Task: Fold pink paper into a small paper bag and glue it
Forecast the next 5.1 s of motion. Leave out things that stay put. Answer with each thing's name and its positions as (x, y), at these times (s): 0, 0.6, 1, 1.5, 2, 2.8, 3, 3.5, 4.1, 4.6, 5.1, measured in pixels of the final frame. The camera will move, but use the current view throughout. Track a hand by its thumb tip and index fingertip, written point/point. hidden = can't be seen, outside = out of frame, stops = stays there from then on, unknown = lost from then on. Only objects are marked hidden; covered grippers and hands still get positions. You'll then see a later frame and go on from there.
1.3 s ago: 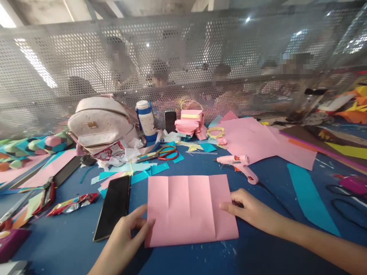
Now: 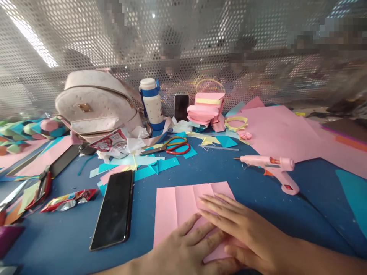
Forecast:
left hand: (221, 265)/(243, 262) (203, 240)/(205, 211) (207, 254)/(204, 206) (207, 256)/(203, 205) (206, 253)/(202, 204) (193, 224)/(191, 198) (188, 220)/(182, 196) (190, 227)/(201, 210) (204, 243)/(217, 237) (195, 235)/(207, 223) (181, 220)/(205, 213)
right hand: (223, 253)/(198, 212) (224, 249)/(201, 208) (225, 245)/(202, 205) (225, 242)/(202, 204) (223, 240)/(202, 203) (223, 238)/(202, 203) (222, 240)/(201, 203) (222, 240)/(201, 204) (219, 239)/(203, 198) outside/(217, 247) outside/(191, 269)

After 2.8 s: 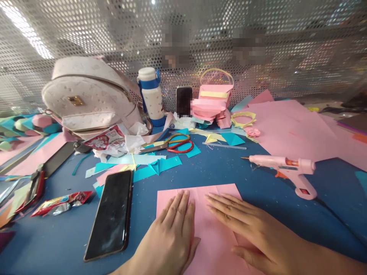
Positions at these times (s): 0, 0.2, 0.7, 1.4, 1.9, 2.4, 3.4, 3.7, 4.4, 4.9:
creased pink paper sheet: (201, 229) (201, 230) (202, 231) (203, 232) (206, 240) (206, 238) (207, 243) (206, 242) (207, 244) (210, 234)
left hand: (198, 233)/(195, 202) (192, 228)/(185, 200) (195, 237)/(207, 216) (211, 256)/(225, 249) (201, 247)/(214, 233) (184, 227)/(211, 221) (183, 230)/(211, 221) (184, 229)/(212, 223) outside outside/(207, 265)
right hand: (232, 250)/(208, 209) (231, 252)/(207, 209) (232, 252)/(207, 210) (228, 250)/(209, 203) outside/(227, 263) outside outside outside outside outside/(254, 259)

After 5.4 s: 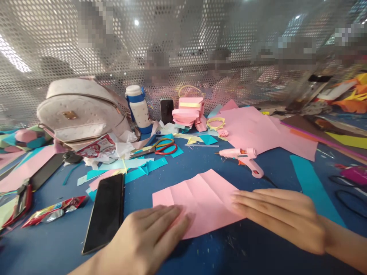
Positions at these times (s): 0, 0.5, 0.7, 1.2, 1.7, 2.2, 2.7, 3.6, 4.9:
creased pink paper sheet: (196, 205) (190, 217) (187, 211) (193, 210) (194, 210) (200, 224) (190, 215) (189, 214) (185, 208)
left hand: (170, 236)/(188, 216) (162, 218)/(169, 206) (160, 205)/(166, 201) (163, 182)/(166, 186) (164, 180)/(166, 187) (158, 199)/(167, 193) (154, 193)/(174, 183) (160, 215)/(169, 199) (177, 242)/(180, 247)
right hand: (261, 212)/(235, 208) (233, 195)/(223, 156) (216, 178)/(206, 176) (216, 181)/(214, 181) (217, 180)/(215, 182) (214, 182)/(211, 182) (205, 171)/(201, 172) (206, 205)/(200, 174) (213, 229)/(221, 226)

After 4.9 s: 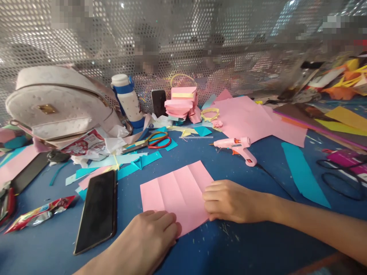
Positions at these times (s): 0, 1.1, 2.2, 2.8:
left hand: (172, 234)/(176, 238) (162, 222)/(161, 225) (167, 231)/(173, 235) (157, 226)/(157, 237)
right hand: (208, 218)/(215, 214) (207, 204)/(213, 207) (187, 221)/(195, 220) (193, 211)/(194, 218)

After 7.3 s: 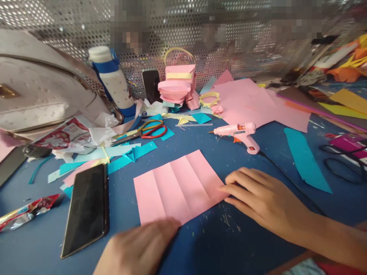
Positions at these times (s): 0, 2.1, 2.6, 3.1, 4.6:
right hand: (228, 192)/(223, 192) (237, 231)/(220, 197) (214, 203)/(217, 205) (200, 204)/(208, 207) (200, 205)/(204, 208)

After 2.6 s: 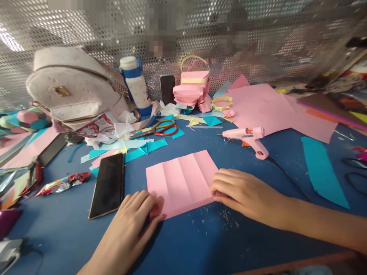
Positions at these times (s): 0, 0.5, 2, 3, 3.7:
left hand: (163, 213)/(161, 212) (171, 202)/(173, 209) (169, 202)/(167, 208) (196, 234)/(203, 213) (155, 222)/(159, 204)
right hand: (214, 196)/(218, 199) (202, 196)/(209, 200) (202, 197)/(205, 201) stops

